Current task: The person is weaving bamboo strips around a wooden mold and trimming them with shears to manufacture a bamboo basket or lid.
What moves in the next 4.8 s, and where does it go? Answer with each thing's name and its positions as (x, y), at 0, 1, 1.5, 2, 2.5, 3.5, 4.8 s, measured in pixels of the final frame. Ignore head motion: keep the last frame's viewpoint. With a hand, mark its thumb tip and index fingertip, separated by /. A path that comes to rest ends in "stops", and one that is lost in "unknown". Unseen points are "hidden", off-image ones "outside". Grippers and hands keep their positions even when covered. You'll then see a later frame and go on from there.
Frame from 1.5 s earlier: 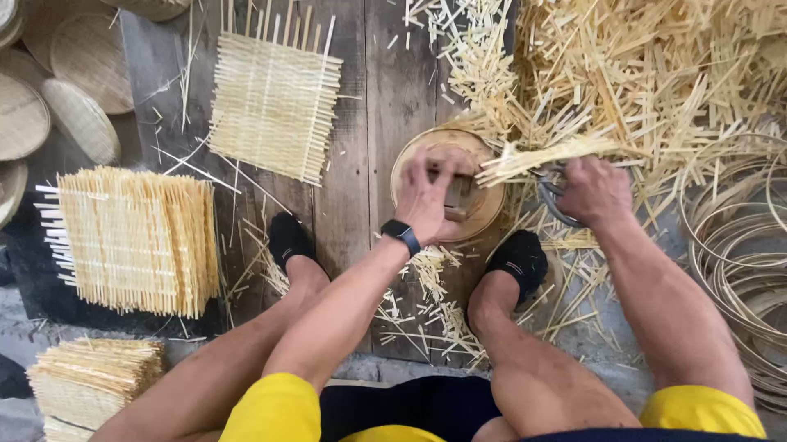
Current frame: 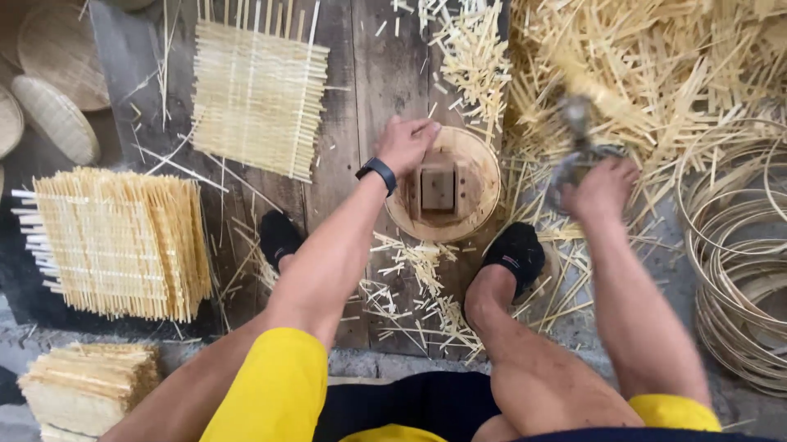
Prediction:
metal shears: (580, 153) (570, 166) stops
round wooden mold with handle: (443, 185) (442, 200) (455, 187) (472, 189) (466, 187) (554, 213) (554, 216)
round woven bamboo tray: hidden (442, 200) (456, 187) (458, 169) (456, 159) (421, 171) (421, 171)
woven bamboo mat: (258, 98) (258, 98) (258, 98) (258, 98) (258, 98) (203, 95) (152, 233)
left hand: (437, 126)/(429, 116) (395, 185)/(391, 181) (420, 222)/(424, 218) (435, 215)/(427, 190) (412, 174)/(423, 163) (281, 139)/(245, 123) (399, 194)/(379, 164)
right hand: (556, 188)/(617, 156) (492, 210)/(491, 211) (491, 216)/(486, 216) (462, 218)/(489, 183) (460, 208)/(484, 178) (577, 234)/(558, 205) (578, 234)/(561, 201)

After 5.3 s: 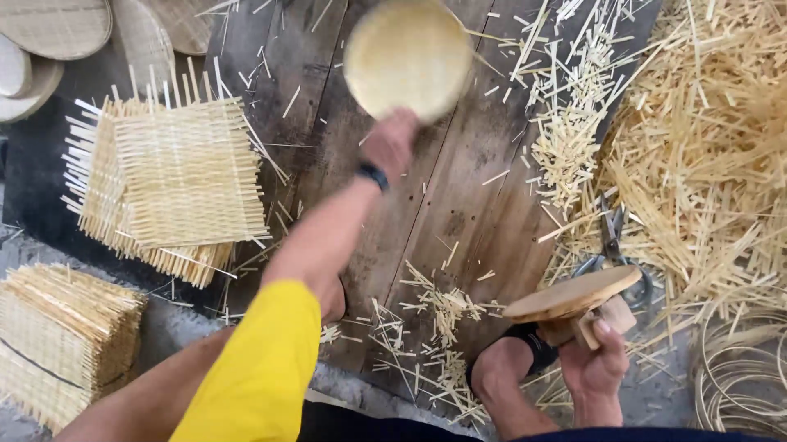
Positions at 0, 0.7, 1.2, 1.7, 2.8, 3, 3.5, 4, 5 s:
round wooden mold with handle: (574, 301) (537, 247) (531, 217) (529, 219) hidden hidden hidden hidden hidden
round woven bamboo tray: (408, 59) (360, 29) stops
woven bamboo mat: (191, 172) (191, 172) (191, 172) (201, 165) (512, 213) (513, 219) (501, 235) stops
bamboo rim hoop: hidden hidden hidden hidden hidden hidden outside (613, 382) (562, 308)
left hand: (405, 125)/(413, 115) (409, 248)/(430, 242) (351, 216)/(357, 220) (223, 236)/(214, 196) (450, 202)/(438, 195) (453, 202)/(443, 194) (445, 191)/(414, 154) (621, 293)/(642, 299) (492, 180)/(497, 213)
right hand: (600, 324)/(589, 290) (567, 279)/(547, 268) (538, 269)/(525, 272) (523, 290)/(517, 292) (550, 237)/(563, 231) (552, 237)/(573, 235) (725, 341)/(727, 340) (657, 365)/(741, 361) (776, 296)/(711, 307)

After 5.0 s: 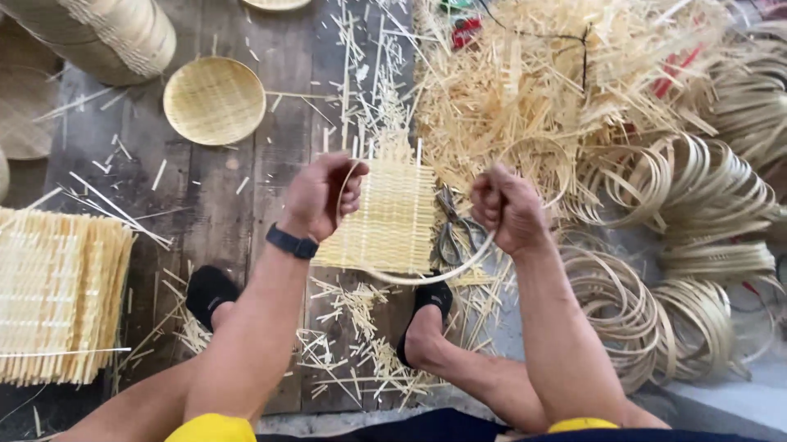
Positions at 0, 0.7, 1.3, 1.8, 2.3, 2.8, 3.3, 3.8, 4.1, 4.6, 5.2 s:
woven bamboo mat: (384, 215) (384, 215) (384, 215) (384, 215) (384, 215) (384, 215) (382, 216) (385, 220) (380, 218) (394, 202) (396, 206)
bamboo rim hoop: (421, 221) (394, 215) (376, 219) (360, 217) (359, 222) (359, 222) (371, 230) (377, 226) (374, 224) (380, 217) (384, 217)
left hand: (345, 150)/(357, 171) (318, 164)/(325, 183) (323, 222)/(324, 217) (316, 211)/(307, 206) (313, 219)/(308, 215) (309, 217)/(306, 214) (368, 187)/(372, 179) (377, 170)/(378, 167) (377, 170)/(375, 165) stops
right hand: (505, 164)/(487, 184) (462, 187)/(452, 197) (424, 222)/(428, 213) (413, 210)/(418, 213) (405, 217)/(413, 213) (410, 224)/(414, 220) (340, 277)/(344, 235) (357, 277)/(376, 270) (372, 266)/(374, 261) (348, 266)/(366, 227) (348, 270)/(349, 234)

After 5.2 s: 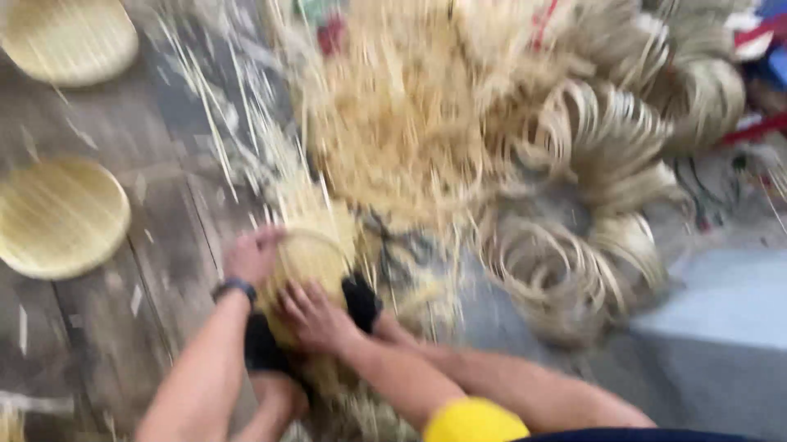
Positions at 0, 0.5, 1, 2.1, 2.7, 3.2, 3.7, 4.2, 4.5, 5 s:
metal shears: (396, 246) (396, 246) (396, 246) (396, 246) (401, 253) (390, 269) (376, 293) (359, 273) (365, 278) (361, 288)
round wooden mold with handle: hidden hidden hidden hidden (290, 279) (296, 285) (294, 288) (298, 291) (301, 299) (301, 305)
woven bamboo mat: (310, 268) (298, 283) (302, 282) (293, 298) (296, 252) (308, 259) (301, 259) (306, 270) (311, 284) (307, 291)
bamboo rim hoop: (307, 276) (299, 292) (303, 293) (301, 301) hidden hidden hidden hidden hidden hidden
left hand: (277, 228)/(276, 225) (278, 245)/(279, 237) (277, 245)/(276, 240) (275, 243)/(272, 252) (303, 342)/(310, 325) (323, 317)/(297, 253) (322, 297)/(274, 261) (327, 309)/(288, 263) (325, 318)/(299, 271) (300, 344)/(316, 279)
right hand: (287, 348)/(275, 310) (293, 350)/(298, 343) (293, 353)/(275, 320) (319, 226)/(314, 226) (411, 278)/(422, 264) (398, 293)/(407, 272) (386, 312)/(397, 287) (365, 285)/(380, 258) (364, 279)/(380, 262) (373, 279)/(379, 270)

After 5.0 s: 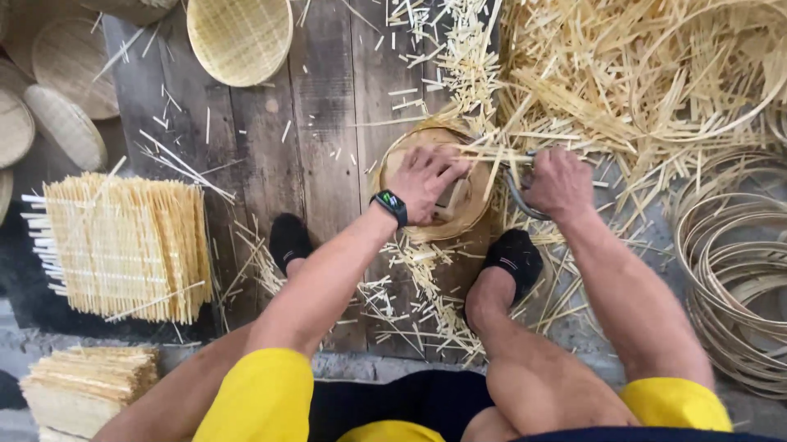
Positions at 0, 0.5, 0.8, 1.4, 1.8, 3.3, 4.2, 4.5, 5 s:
metal shears: (514, 182) (524, 171) (521, 174) (504, 169) (506, 157) (495, 165) (520, 174) (570, 153) (564, 159)
round wooden mold with handle: (440, 184) (435, 179) (444, 185) (436, 188) (446, 184) (433, 188) (429, 194) stops
woven bamboo mat: (449, 184) (441, 179) (444, 185) (436, 188) (446, 184) (433, 188) (429, 194) hidden hidden
left hand: (428, 221)/(466, 162) (452, 203)/(434, 139) (447, 213)/(453, 153) (434, 220)/(464, 170) (458, 220)/(430, 143) (442, 206)/(418, 150) (421, 215)/(451, 174) (397, 184)/(343, 130) (415, 65)/(417, 51)
right hand: (533, 177)/(546, 168) (541, 181)/(554, 175) (538, 180)/(549, 166) (527, 178)/(548, 171) (516, 173)/(547, 155) (528, 180)/(539, 166) (536, 180)/(550, 187) (560, 184)/(604, 167) (490, 191)/(499, 185)

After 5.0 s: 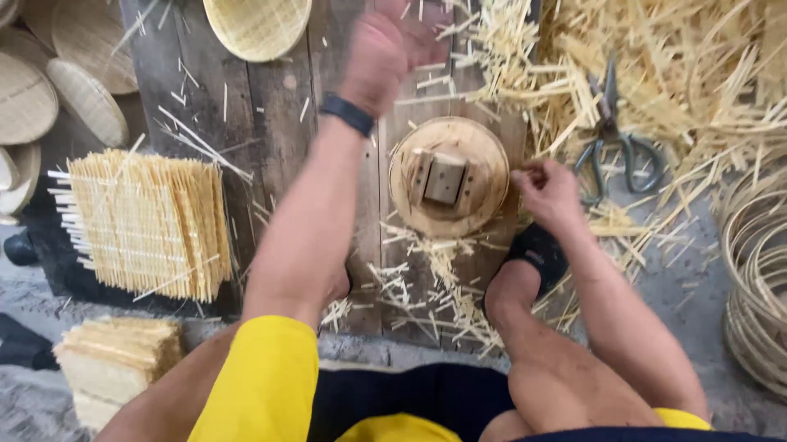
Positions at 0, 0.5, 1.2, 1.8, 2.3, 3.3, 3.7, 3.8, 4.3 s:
round wooden mold with handle: (448, 177) (464, 186) (465, 185) (461, 174) (457, 178) (464, 166) (541, 186) (604, 166) (648, 203)
woven bamboo mat: hidden hidden (465, 185) (462, 174) (456, 177) (459, 161) (453, 187) (451, 185) (352, 36)
left hand: (438, 40)/(441, 24) (492, 131)/(483, 127) (414, 174)/(408, 168) (430, 209)/(428, 198) (401, 223)/(409, 214) (394, 153)/(407, 169) (380, 180)/(387, 178) (370, 196)/(369, 173) (346, 119)/(353, 115)
right hand: (515, 176)/(525, 169) (516, 178)/(522, 182) (519, 191)/(521, 193) (506, 207)/(506, 204) (451, 234)/(486, 155) (450, 202)/(500, 173) (539, 200)/(559, 167) (616, 203)/(626, 176) (682, 229)/(676, 209)

